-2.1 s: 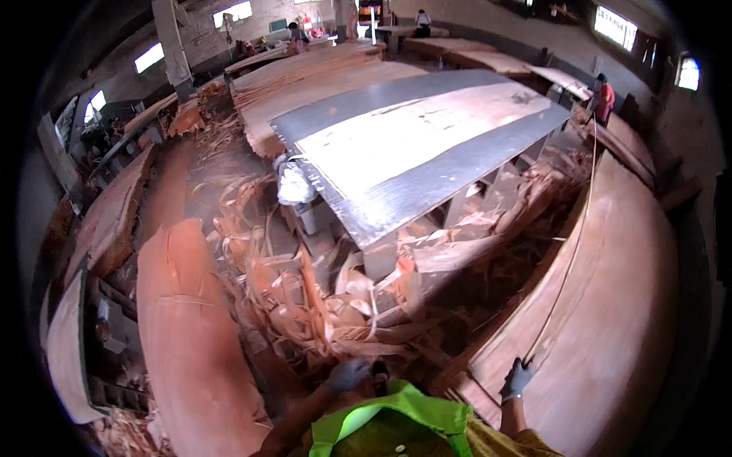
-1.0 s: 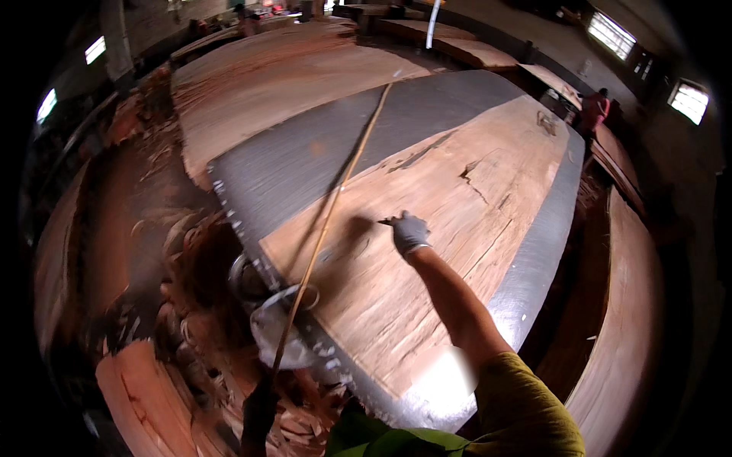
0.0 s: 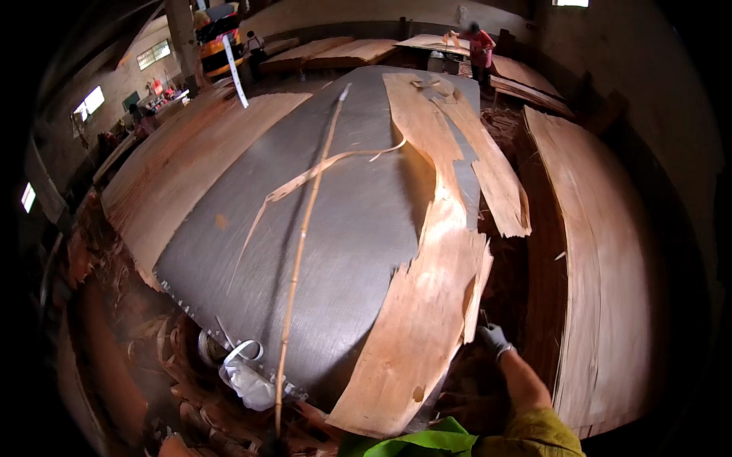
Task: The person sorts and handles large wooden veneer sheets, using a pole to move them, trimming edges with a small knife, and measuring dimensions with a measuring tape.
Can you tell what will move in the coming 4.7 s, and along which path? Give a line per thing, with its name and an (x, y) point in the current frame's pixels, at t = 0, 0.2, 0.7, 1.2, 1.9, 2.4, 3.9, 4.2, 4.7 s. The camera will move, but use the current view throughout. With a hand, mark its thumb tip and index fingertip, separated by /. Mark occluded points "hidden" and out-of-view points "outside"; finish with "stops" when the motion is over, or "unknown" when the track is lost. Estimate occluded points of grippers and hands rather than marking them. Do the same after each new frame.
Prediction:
long bamboo pole: (303, 232) (375, 233) (470, 251) (416, 246) (386, 328) (285, 370) (185, 270) (156, 279) (119, 243)
small dark knife: (484, 318) (485, 321) (521, 312) (511, 338) (426, 363) (257, 411) (219, 270) (201, 281) (148, 234)
narrow cracked veneer sheet: (440, 246) (447, 248) (501, 270) (501, 320) (501, 320) hidden hidden hidden hidden
left hand: (286, 428)/(279, 416) (327, 437)/(320, 424) (398, 414)/(391, 401) (366, 436)/(356, 420) outside outside (128, 343)/(129, 340) (111, 324)/(111, 320) (98, 299)/(99, 294)
right hand: (484, 327)/(479, 328) (470, 323)/(461, 327) (506, 323)/(505, 320) (506, 346)/(509, 343) (415, 371)/(411, 368) (245, 420)/(247, 422) (213, 269)/(217, 271) (197, 280)/(200, 284) (146, 236)/(149, 241)

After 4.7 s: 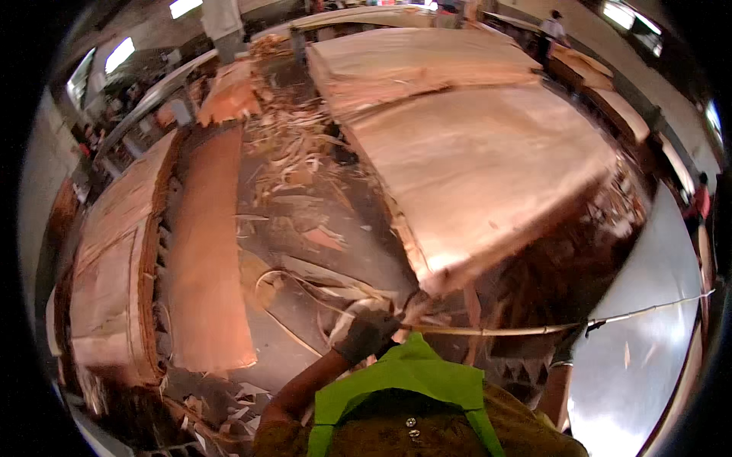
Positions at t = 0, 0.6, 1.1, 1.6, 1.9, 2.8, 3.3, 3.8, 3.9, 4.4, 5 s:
long bamboo pole: (578, 326) (437, 141) (446, 130) (433, 100) (407, 78) (396, 100) (390, 97) (357, 107) (344, 114) (310, 147) (338, 149)
small dark knife: (595, 326) (445, 137) (431, 164) (414, 121) (365, 107) (383, 110) (403, 84) (415, 74) (418, 72) (425, 64) (415, 67)
large wide veneer sheet: (486, 166) (486, 166) (486, 166) (486, 166) (486, 166) (416, 87) (410, 70) (406, 68) stops
left hand: (394, 329)/(400, 319) (312, 117)/(318, 109) (284, 36)/(296, 31) (334, 43)/(341, 43) (340, 97)/(344, 99) (291, 119)/(294, 121) (288, 120)/(289, 123) (309, 120)/(310, 122) (313, 121)/(314, 123) (271, 144)/(272, 146) (289, 154)/(288, 155)
right hand: (587, 322)/(579, 322) (441, 135)/(438, 143) (421, 165)/(420, 167) (405, 122)/(403, 126) (362, 105)/(360, 109) (374, 111)/(376, 113) (393, 89)/(395, 91) (408, 80)/(410, 81) (411, 78)/(413, 80) (419, 70)/(420, 71) (405, 72)/(411, 76)

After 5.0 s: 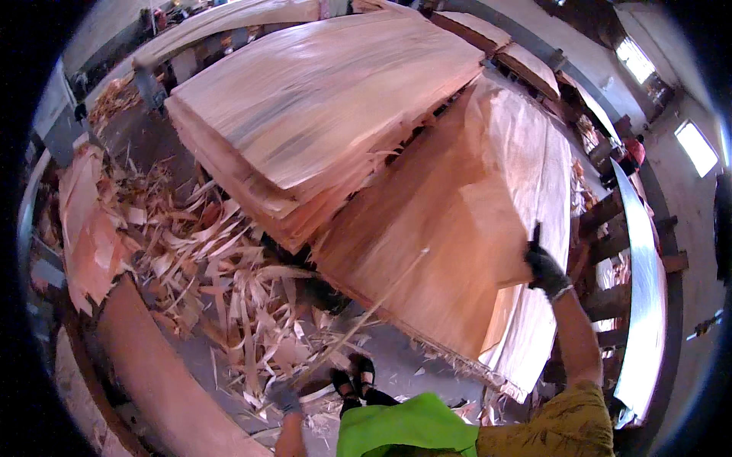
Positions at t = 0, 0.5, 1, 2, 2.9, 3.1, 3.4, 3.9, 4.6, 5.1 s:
long bamboo pole: (349, 334) (459, 339) (519, 314) (616, 380) (652, 396) (654, 396) (653, 395) (645, 401) (634, 408) (640, 395)
small dark knife: (535, 234) (503, 293) (516, 338) (615, 399) (653, 406) (654, 405) (654, 401) (649, 400) (631, 417) (639, 400)
large wide veneer sheet: (480, 200) (462, 204) (482, 199) (555, 272) (621, 312) (630, 315) (631, 317) (632, 321) (625, 331) (624, 322)
left hand: (288, 384)/(286, 384) (456, 365)/(457, 360) (427, 374)/(428, 369) (502, 379)/(489, 379) (583, 371)/(584, 369) (590, 362)/(590, 359) (609, 358)/(606, 353) (619, 384)/(616, 382) (600, 398)/(590, 398) (604, 385)/(595, 388)
right hand: (528, 255)/(523, 248) (495, 299)/(492, 307) (508, 338)/(510, 344) (609, 398)/(606, 401) (647, 407)/(645, 410) (650, 404)/(648, 408) (651, 402)/(649, 405) (644, 402)/(644, 405) (630, 418)/(628, 420) (637, 401)/(635, 404)

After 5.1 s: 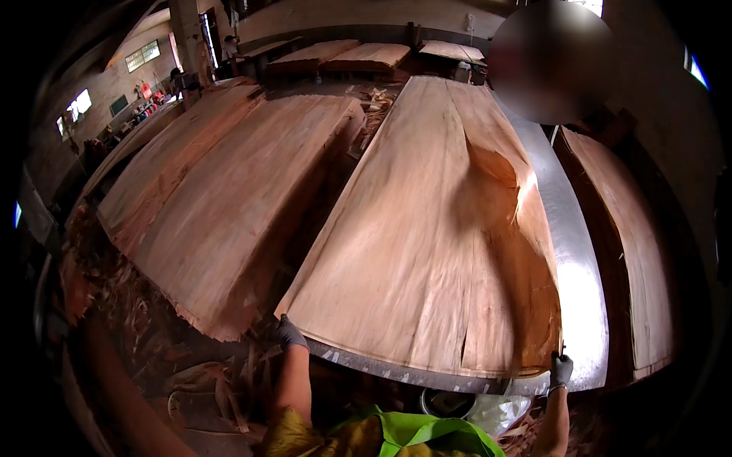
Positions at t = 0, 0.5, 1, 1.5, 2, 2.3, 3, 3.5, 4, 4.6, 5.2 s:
long bamboo pole: (560, 337) (548, 375) (542, 387) (545, 364) (580, 330) (597, 313) (588, 303) (543, 273) (544, 277) (558, 292) (541, 284)
small dark knife: (563, 350) (549, 374) (550, 376) (551, 378) (566, 403) (581, 446) (545, 435) (528, 388) (545, 365) (568, 346) (533, 375)
large wide veneer sheet: (440, 223) (427, 240) (436, 227) (442, 218) (468, 227) (480, 231) (493, 243) (477, 254) (478, 260) (489, 261) (489, 262)
white tape strip: hidden (505, 384) (505, 384) (505, 384) (505, 384) (505, 384) (505, 384) (505, 384) (505, 384) (509, 370) (428, 402)
left hand: (279, 312)/(280, 321) (365, 335)/(348, 319) (396, 348)/(386, 331) (393, 348)/(383, 331) (388, 346)/(379, 328) (384, 346)/(376, 328) (384, 345)/(377, 325) (380, 349)/(383, 353) (393, 350)/(398, 357) (471, 387)/(480, 375) (360, 427)/(354, 423)
right hand: (555, 353)/(556, 361) (547, 375)/(544, 385) (538, 410)/(539, 410) (540, 383)/(539, 387) (563, 412)/(565, 409) (580, 448)/(581, 451) (539, 434)/(538, 434) (519, 391)/(519, 389) (538, 370)/(533, 370) (561, 353)/(552, 355) (527, 380)/(521, 383)

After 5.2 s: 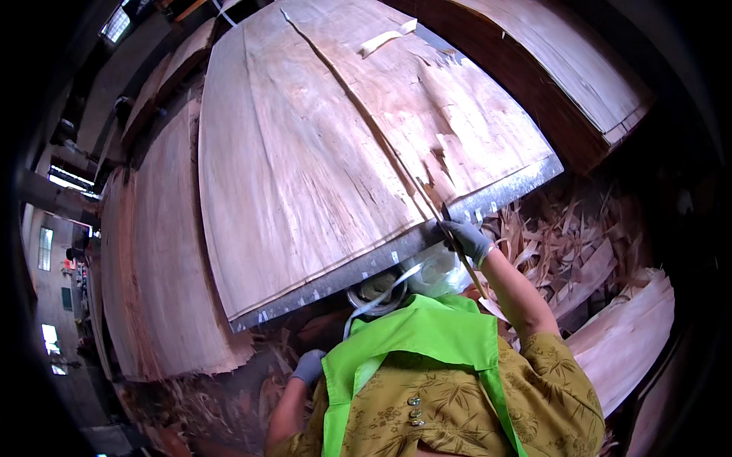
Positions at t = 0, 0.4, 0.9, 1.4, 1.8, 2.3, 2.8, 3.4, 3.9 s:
long bamboo pole: (375, 123) (398, 102) (365, 147) (309, 128) (311, 151) stops
small dark knife: (445, 213) (485, 197) (430, 222) (476, 192) (489, 197) (499, 231) (507, 273) (496, 286) (514, 301)
large wide veneer sheet: (349, 137) (349, 137) (349, 137) (349, 137) (349, 137) (349, 137) (349, 137) (321, 142) (326, 146)
white tape strip: (377, 297) (360, 309) (374, 299) (393, 286) stops
left hand: (331, 358)/(329, 357) (328, 360)/(322, 361) (407, 235)/(417, 230) (361, 219)/(341, 206) (416, 206)/(405, 183) (342, 261)/(318, 254) (331, 291)/(334, 293) (278, 286)/(284, 287) (260, 290)/(268, 290)
right hand: (441, 222)/(439, 228) (479, 204)/(482, 203) (433, 222)/(428, 222) (466, 200)/(462, 198) (480, 210)/(475, 211) (509, 234)/(505, 238) (509, 269)/(504, 268) (489, 296)/(484, 294) (505, 308)/(500, 306)

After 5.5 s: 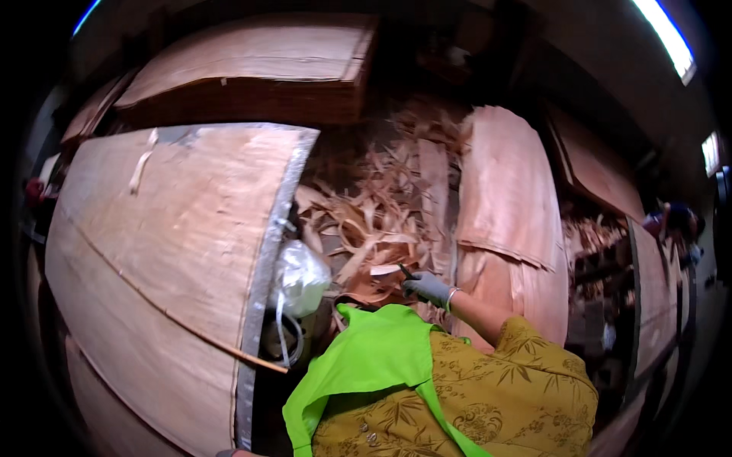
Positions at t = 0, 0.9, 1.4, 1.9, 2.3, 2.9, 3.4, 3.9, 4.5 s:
small dark knife: (405, 272) (518, 256) (515, 254) (502, 226) (470, 191) (415, 121) (378, 82) (304, 82) hidden
left hand: (213, 435)/(214, 439) (224, 360)/(206, 359) (255, 249)/(246, 247) (251, 248)/(242, 245) (242, 209)/(228, 205) (251, 165)/(239, 163) (246, 141)/(236, 141) (200, 127)/(189, 130) (178, 135)/(167, 140)
right hand: (404, 282)/(405, 289) (513, 259)/(520, 258) (510, 256)/(516, 261) (499, 231)/(505, 231) (469, 196)/(472, 194) (432, 125)/(434, 123) (379, 85)/(375, 84) (304, 84)/(301, 86) (270, 142)/(271, 145)

